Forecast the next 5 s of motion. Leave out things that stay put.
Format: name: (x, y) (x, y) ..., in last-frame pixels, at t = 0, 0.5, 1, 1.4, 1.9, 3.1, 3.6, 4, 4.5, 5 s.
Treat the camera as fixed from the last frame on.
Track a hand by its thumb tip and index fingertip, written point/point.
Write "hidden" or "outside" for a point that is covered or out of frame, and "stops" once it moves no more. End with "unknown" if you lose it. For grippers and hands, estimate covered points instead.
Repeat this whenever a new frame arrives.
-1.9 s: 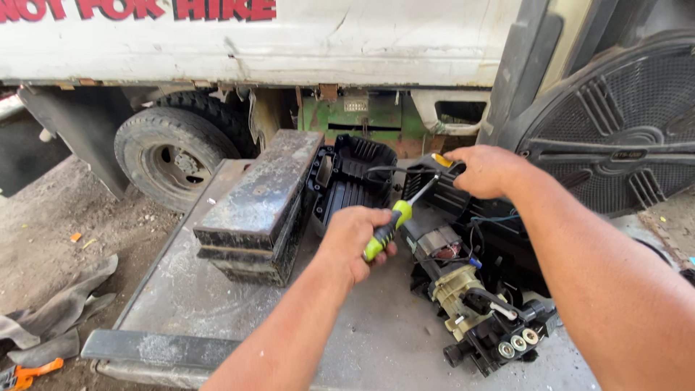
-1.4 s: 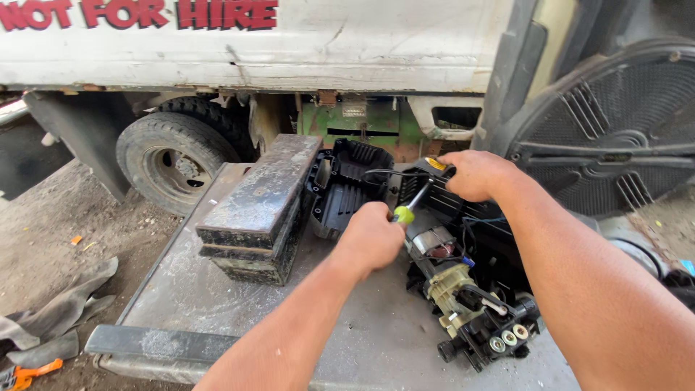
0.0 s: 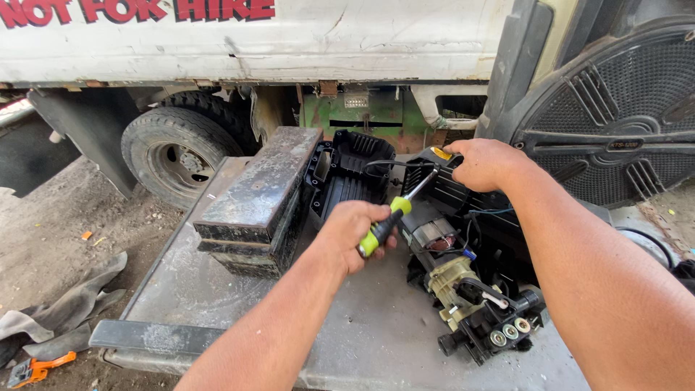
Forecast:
green and black screwdriver: (399, 207) (399, 207) (401, 207) (403, 205) (397, 197) (386, 191) (338, 219) (331, 211) (322, 201) (319, 222)
black pressure washer housing with handle: (489, 211) (490, 209) (491, 208) (492, 209) (490, 207) (505, 191) stops
left hand: (389, 207)/(396, 215) (392, 220)/(387, 210) (396, 217)/(393, 224) (396, 216)/(390, 212) (392, 210)/(382, 203) (406, 203)/(397, 219) (353, 227)/(335, 215) (342, 225)/(334, 217) (331, 208)/(322, 196) (328, 228)/(321, 222)
right hand: (460, 175)/(446, 149) (459, 175)/(446, 148) (460, 174)/(446, 147) (461, 174)/(446, 147) (462, 174)/(446, 147) (521, 252)/(549, 221) (521, 305)/(552, 268) (455, 276)/(473, 248) (307, 193)/(319, 188) (281, 194)/(284, 193)

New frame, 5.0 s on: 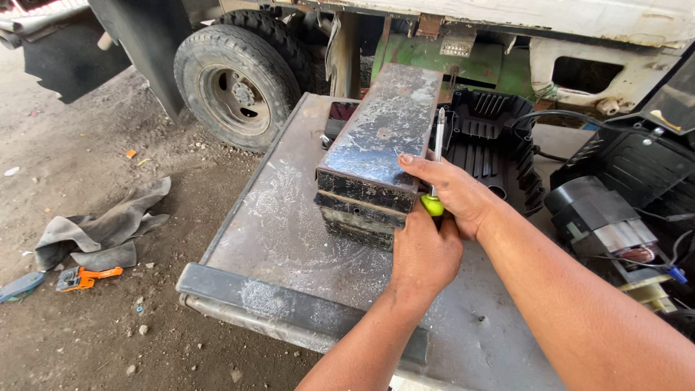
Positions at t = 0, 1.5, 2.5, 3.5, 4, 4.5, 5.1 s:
green and black screwdriver: (433, 201) (423, 203) (500, 214) outside (619, 282) (554, 204) (524, 216)
black pressure washer housing with handle: (646, 174) (646, 174) (646, 174) (658, 219) (685, 167) (667, 112) (634, 148)
motor and pump assembly: (641, 277) (641, 277) (641, 277) outside (691, 317) (615, 225) (590, 216)
worn metal toolbox: (378, 152) (374, 150) (360, 150) stops
left hand: (448, 212)/(434, 202) (440, 210)/(421, 205) (524, 222)/(498, 215) outside/(684, 343) (658, 316)/(615, 290) (569, 233)/(553, 212) (527, 232)/(527, 213)
right hand: (402, 158)/(392, 156) (419, 163)/(418, 155) (589, 168)/(592, 133) outside outside outside outside

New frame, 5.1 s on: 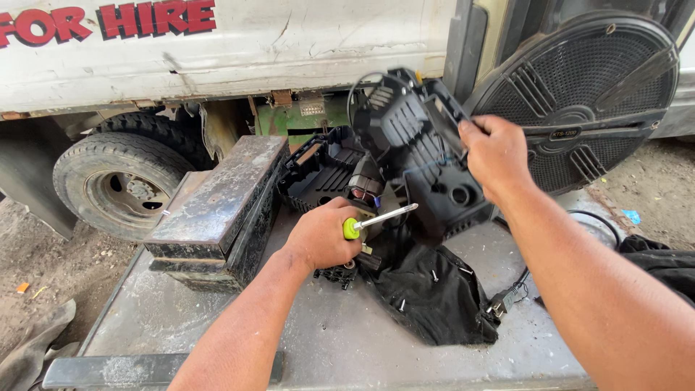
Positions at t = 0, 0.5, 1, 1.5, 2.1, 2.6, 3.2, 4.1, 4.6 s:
green and black screwdriver: (354, 228) (348, 208) (336, 185) (350, 215) (387, 207) (348, 214) (385, 188) (376, 196) (357, 198)
black pressure washer housing with handle: (421, 157) (426, 165) (426, 169) (428, 158) (428, 175) (414, 163) (434, 157) (435, 163) (435, 163)
left hand: (358, 240)/(357, 225) (369, 214)/(349, 205) (353, 188)/(342, 180) (356, 232)/(352, 216) (391, 242)/(387, 205) (350, 245)/(345, 212) (389, 216)/(378, 185) (380, 221)/(371, 195) (363, 222)/(347, 200)
right hand: (462, 127)/(459, 131) (476, 156)/(472, 159) (463, 184)/(476, 154) (421, 221)/(419, 213) (454, 150)/(463, 150) (427, 146)/(453, 141) (467, 152)/(491, 125) (473, 266)/(467, 258) (475, 270)/(468, 265)

